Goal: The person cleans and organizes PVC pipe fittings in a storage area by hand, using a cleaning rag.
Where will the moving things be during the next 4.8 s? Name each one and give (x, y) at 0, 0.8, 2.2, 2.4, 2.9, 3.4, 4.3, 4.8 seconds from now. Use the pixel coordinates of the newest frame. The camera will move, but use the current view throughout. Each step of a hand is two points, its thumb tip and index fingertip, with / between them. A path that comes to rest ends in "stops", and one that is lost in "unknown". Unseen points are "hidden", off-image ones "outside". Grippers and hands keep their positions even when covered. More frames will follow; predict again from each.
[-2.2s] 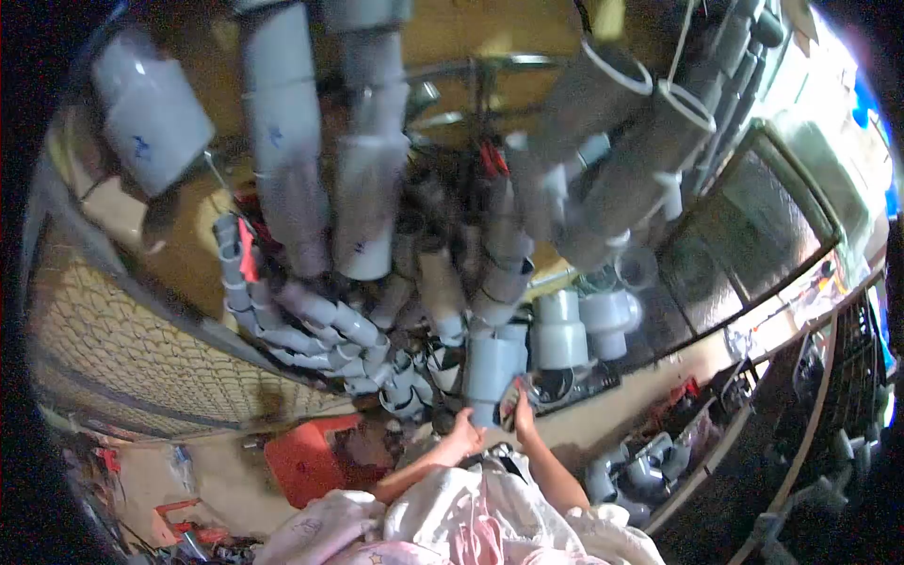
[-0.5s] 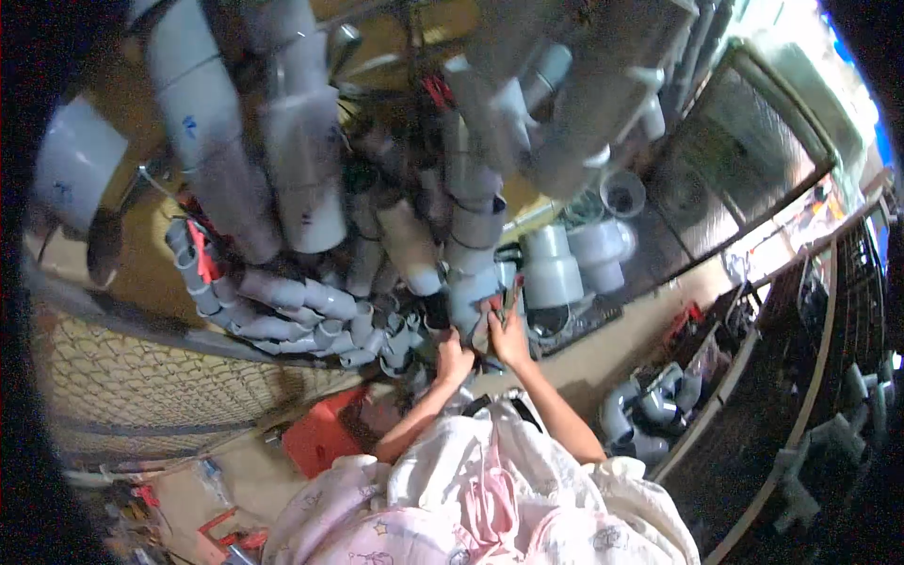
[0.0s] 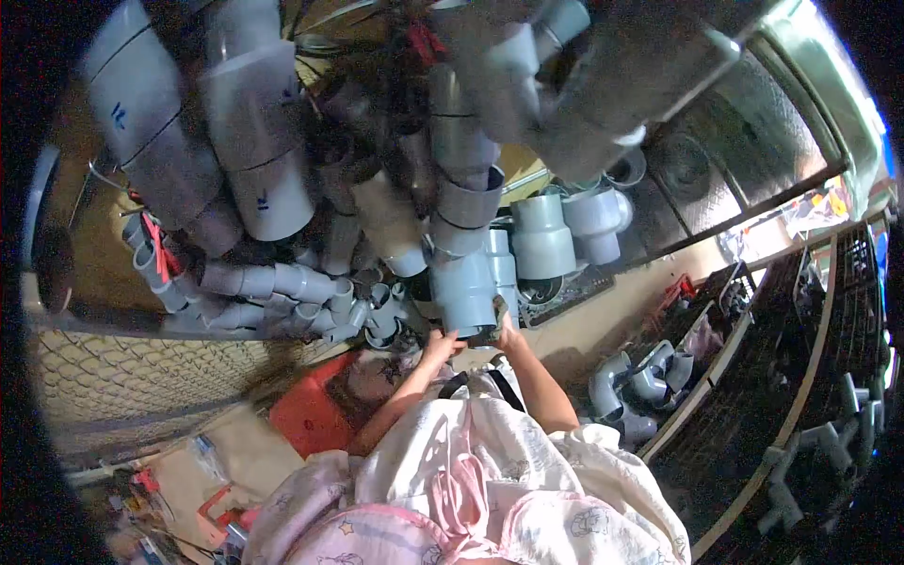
multicolored knitted rag: (497, 319) (499, 314) (529, 284) (477, 288) (481, 321) (497, 316) (488, 322) (464, 338)
large blue-grey PVC reducer: (465, 295) (465, 299) (476, 293) (476, 318) (468, 313) (473, 316) (470, 311) (484, 324)
left hand: (459, 333)/(459, 329) (436, 304)/(469, 310) (486, 326)/(469, 310) (486, 348)/(462, 330) (485, 348)/(460, 335) (489, 351)/(465, 337) (472, 352)/(457, 338) (452, 334)/(456, 332)
right hand: (494, 297)/(475, 306) (495, 291)/(471, 299) (520, 289)/(516, 290) (482, 295)/(494, 272) (485, 339)/(501, 303) (495, 333)/(508, 303) (482, 342)/(500, 306) (467, 357)/(473, 327)

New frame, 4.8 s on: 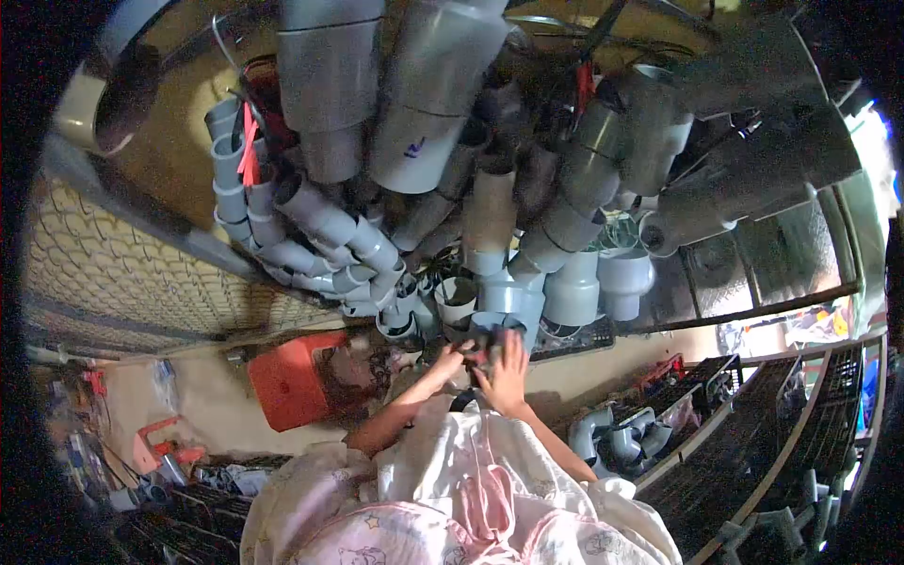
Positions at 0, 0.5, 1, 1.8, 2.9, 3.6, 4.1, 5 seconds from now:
multicolored knitted rag: (483, 350) (465, 346) (475, 362) (454, 324) outside hidden outside (693, 448)
left hand: (471, 344)/(472, 343) (445, 352)/(460, 365) (455, 349)/(480, 362) (451, 361)/(468, 348) (413, 20)/outside unknown
right hand: (480, 369)/(494, 343) (479, 372)/(472, 353) (496, 382)/(482, 362) (464, 340)/(475, 307) (561, 352)/(555, 338) (652, 397)/(652, 360) unknown

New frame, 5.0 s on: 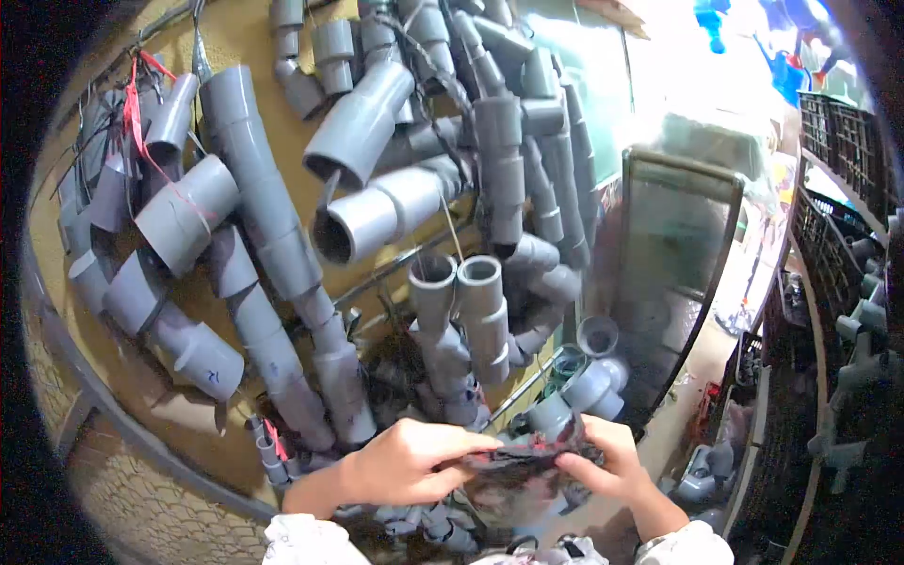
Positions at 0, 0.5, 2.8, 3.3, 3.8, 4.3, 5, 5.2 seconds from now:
multicolored knitted rag: (520, 473) (719, 171) hidden (598, 174) (585, 113) (580, 118) (583, 118) (579, 156)
string of grey PVC couplings: (544, 169) (544, 169) (544, 169) (544, 169) (544, 169) (544, 169) (565, 199) (559, 200)
left hand: (477, 471)/(494, 447) (357, 499)/(365, 484) unknown
right hand: (558, 461)/(562, 445) (701, 211)/(733, 185) unknown

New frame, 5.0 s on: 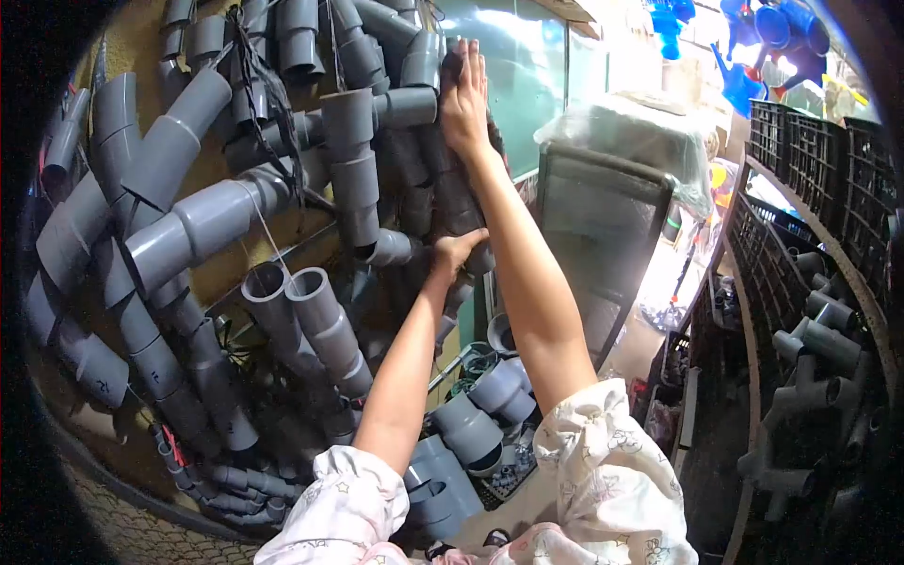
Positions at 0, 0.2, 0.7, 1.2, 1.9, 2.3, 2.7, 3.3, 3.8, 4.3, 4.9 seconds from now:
multicolored knitted rag: (473, 106) (465, 148) (468, 117) (466, 180) (452, 191) (444, 184) (434, 175) (421, 162) (457, 192) (475, 229) (496, 151)
string of grey PVC couplings: (453, 195) (448, 196) (440, 191) (429, 198) (423, 185) (420, 181) (417, 183) (422, 198) (422, 185) (427, 186) (433, 186)
left hand: (489, 230)/(461, 223) (482, 232)/(461, 216) (471, 246)/(451, 225) (472, 246)/(445, 219) (461, 253)/(432, 227) (459, 257)/(431, 232) (459, 257)/(422, 237) (454, 259)/(426, 232) (463, 263)/(436, 238) (470, 260)/(442, 236) (479, 259)/(430, 239)
right hand: (447, 81)/(466, 46) (445, 126)/(466, 92) (434, 105)/(452, 69) (426, 118)/(450, 79) (423, 237)/(450, 195) (444, 223)/(443, 186) unknown

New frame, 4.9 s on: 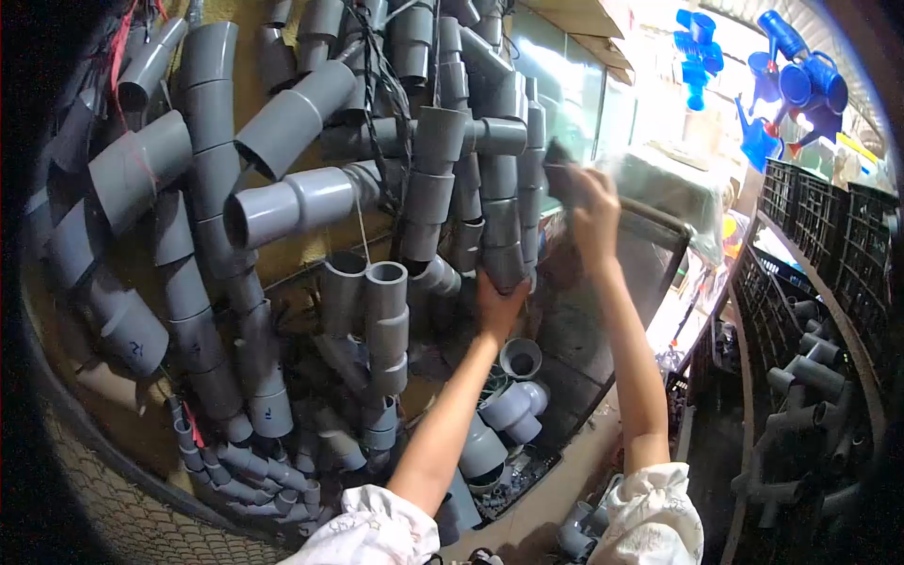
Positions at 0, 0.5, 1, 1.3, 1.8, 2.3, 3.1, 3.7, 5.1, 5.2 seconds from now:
multicolored knitted rag: (565, 191) (538, 299) (546, 338) (567, 300) (605, 224) (540, 373) (540, 261) (470, 357) (487, 436) (497, 431)
string of grey PVC couplings: (500, 212) (505, 213) (508, 219) (506, 219) (545, 202) (512, 224) (505, 199) (509, 225) stops
left hand: (527, 282)/(483, 259) (523, 304)/(481, 268) (531, 324)/(493, 282) (491, 234)/(508, 238) (568, 237)/(550, 233) (523, 240)/(501, 256) (513, 248)/(489, 252) (529, 244)/(493, 255) (496, 267)/(495, 269) (491, 314)/(488, 303)
right hand: (582, 206)/(574, 170) (540, 230)/(517, 237) (539, 225)/(514, 237) (532, 263)/(535, 268) (601, 248)/(611, 232) (556, 352)/(551, 342) (527, 302)/(525, 273) (523, 321)/(508, 304) (499, 395)/(494, 386) (509, 386)/(496, 385)

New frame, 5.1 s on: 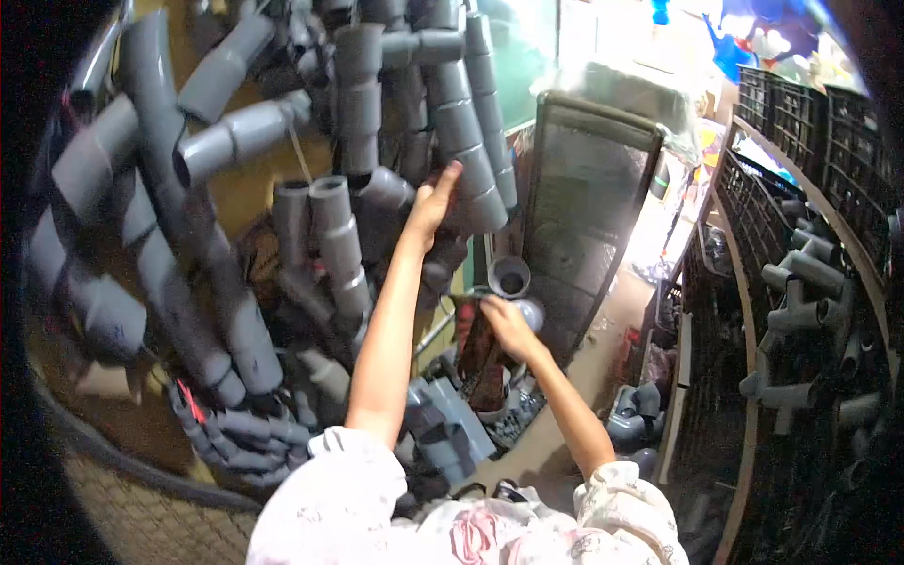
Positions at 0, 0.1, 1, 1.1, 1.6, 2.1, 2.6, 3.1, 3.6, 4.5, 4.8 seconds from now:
multicolored knitted rag: (480, 353) (487, 344) (451, 400) (456, 403) (469, 398) (477, 443) (434, 450) (480, 427) (659, 331) outside outside
grey PVC reducer coupling: (226, 66) (226, 66) (226, 66) (226, 66) (226, 66) (226, 66) (226, 66) (226, 66) (226, 66) (228, 101) (228, 104)
left hand: (457, 172)/(459, 178) (460, 220)/(458, 214) (420, 391)/(428, 394) (421, 395)/(426, 401) (429, 398)/(415, 404) (432, 436)/(417, 375) (405, 434)/(396, 389) (362, 401)/(357, 352) (174, 131)/(160, 91) (215, 152)/(229, 88) (218, 150)/(225, 86)
right hand: (485, 307)/(479, 300) (492, 293)/(479, 296) (483, 396)/(479, 383) (492, 396)/(492, 386) (513, 385)/(517, 374) (570, 467)/(550, 422) (447, 414)/(411, 421) (473, 408)/(438, 405) (700, 358)/(669, 317) outside outside

